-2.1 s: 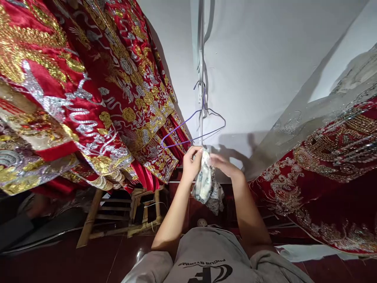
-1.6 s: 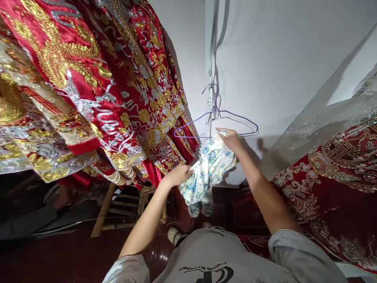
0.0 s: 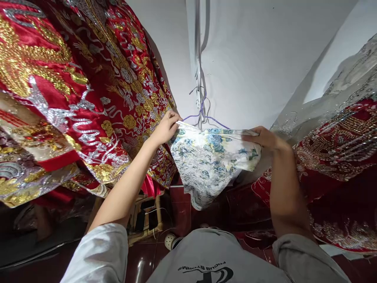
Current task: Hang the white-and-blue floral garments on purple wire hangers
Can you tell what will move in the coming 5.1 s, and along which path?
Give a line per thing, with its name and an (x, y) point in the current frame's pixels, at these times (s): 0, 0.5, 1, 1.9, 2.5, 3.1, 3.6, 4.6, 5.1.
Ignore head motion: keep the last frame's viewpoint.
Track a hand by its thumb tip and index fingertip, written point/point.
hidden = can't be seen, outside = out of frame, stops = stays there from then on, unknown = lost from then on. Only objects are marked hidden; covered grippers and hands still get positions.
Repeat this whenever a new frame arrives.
white-and-blue floral garment: (209, 159) (213, 158) (215, 177) (201, 167) (199, 151) (198, 148) (193, 151) (198, 152) (201, 155)
purple wire hanger: (203, 124) (205, 124) (204, 140) (195, 119) (198, 126) (195, 124) stops
left hand: (178, 125)/(183, 124) (193, 114)/(195, 119) (209, 126)/(198, 137) (191, 95)/(193, 103) (188, 121)/(195, 117) (184, 154)/(186, 151) (199, 171)/(199, 173) (185, 122)/(187, 126) (169, 164)/(171, 159)

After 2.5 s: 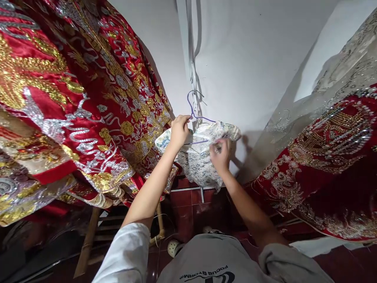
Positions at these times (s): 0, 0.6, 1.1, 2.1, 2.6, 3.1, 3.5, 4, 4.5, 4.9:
white-and-blue floral garment: (199, 153) (198, 150) (193, 153) (199, 155) (201, 157) (198, 192) (204, 181) (199, 166) (203, 163) (198, 170)
left hand: (187, 124)/(193, 120) (185, 157)/(186, 154) (200, 173)/(200, 175) (184, 125)/(186, 129) (169, 168)/(171, 163) (197, 165)/(198, 165) (190, 189)/(185, 197) (169, 159)/(166, 162) (169, 151)/(166, 152) (172, 134)/(178, 129)
right hand: (210, 144)/(211, 142) (202, 163)/(203, 172) (199, 171)/(200, 177) (198, 146)/(197, 151) (203, 172)/(203, 178) (195, 173)/(192, 178) (210, 137)/(207, 134) (220, 139)/(227, 142) (221, 143)/(229, 147) (220, 147)/(221, 141)

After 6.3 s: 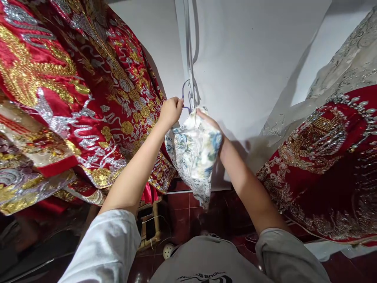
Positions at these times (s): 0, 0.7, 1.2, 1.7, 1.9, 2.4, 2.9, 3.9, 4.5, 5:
white-and-blue floral garment: (196, 153) (180, 187) (201, 164) (193, 153) (194, 158) (197, 155) (193, 154) (194, 158) (192, 153) (202, 161)
purple wire hanger: (188, 112) (194, 143) (201, 122) (195, 122) (190, 131) (194, 130) (190, 127) stops
left hand: (182, 101)/(181, 110) (207, 116)/(202, 130) (191, 112)/(192, 115) (191, 110)/(190, 116) (182, 118)/(183, 123) (186, 123)/(192, 124) (186, 173)/(186, 168) (191, 174)/(190, 178) (171, 124)/(174, 126) (171, 159)/(171, 166)
right hand: (192, 107)/(187, 117) (215, 136)/(215, 141) (219, 118)/(226, 128) (218, 122)/(225, 132) (206, 132)/(208, 131) (194, 157)/(195, 167) unknown

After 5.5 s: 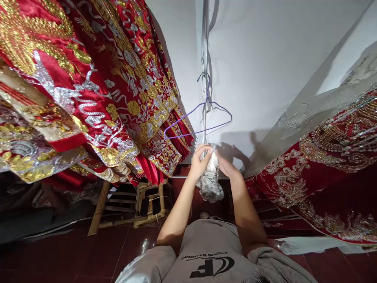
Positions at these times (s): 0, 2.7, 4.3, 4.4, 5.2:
white-and-blue floral garment: (210, 178) (214, 144) (209, 145) (211, 146) (201, 137)
purple wire hanger: (201, 119) (217, 102) (204, 106) (206, 112) (190, 113)
left hand: (214, 151)/(214, 150) (192, 103)/(193, 100) (189, 104)/(193, 102) (190, 105)/(194, 105) (193, 145)/(196, 145)

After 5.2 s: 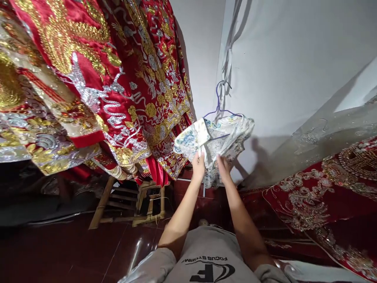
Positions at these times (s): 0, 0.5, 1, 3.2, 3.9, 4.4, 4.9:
white-and-blue floral garment: (213, 143) (209, 149) (220, 147) (215, 180) (209, 169) (209, 158) (219, 152)
purple wire hanger: (217, 123) (217, 123) (217, 123) (217, 123) (217, 123) (227, 126) (220, 120)
left hand: (203, 151)/(206, 151) (201, 160)/(203, 159) (211, 171)/(210, 176) (221, 157)/(224, 152) (187, 161)/(182, 162) (189, 129)/(192, 126) (186, 117)/(188, 114)
right hand: (220, 153)/(219, 160) (211, 164)/(213, 177) (210, 167)/(212, 178) unknown

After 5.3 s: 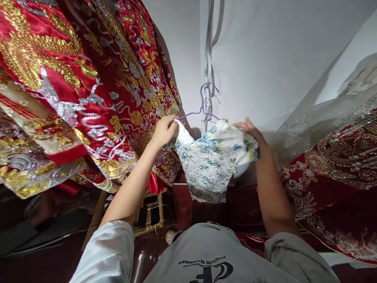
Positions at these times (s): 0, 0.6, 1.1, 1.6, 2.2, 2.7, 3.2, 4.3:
white-and-blue floral garment: (212, 157) (205, 163) (196, 208) (219, 167) (206, 148) (200, 151) (213, 153) (206, 150)
purple wire hanger: (204, 122) (182, 128) (202, 163) (232, 122) (210, 125) stops
left hand: (177, 122)/(181, 122) (184, 117)/(184, 123) (216, 154)/(210, 161) (186, 119)/(185, 120) (186, 149)/(186, 150) (180, 162)/(175, 159) (207, 173)/(206, 178) (209, 123)/(209, 128)
right hand: (234, 127)/(233, 130) (235, 130)/(219, 142) (221, 148)/(217, 154) (242, 108)/(256, 121) (219, 137)/(222, 131) (201, 161)/(203, 172) (207, 162)/(208, 171) (211, 134)/(209, 141)

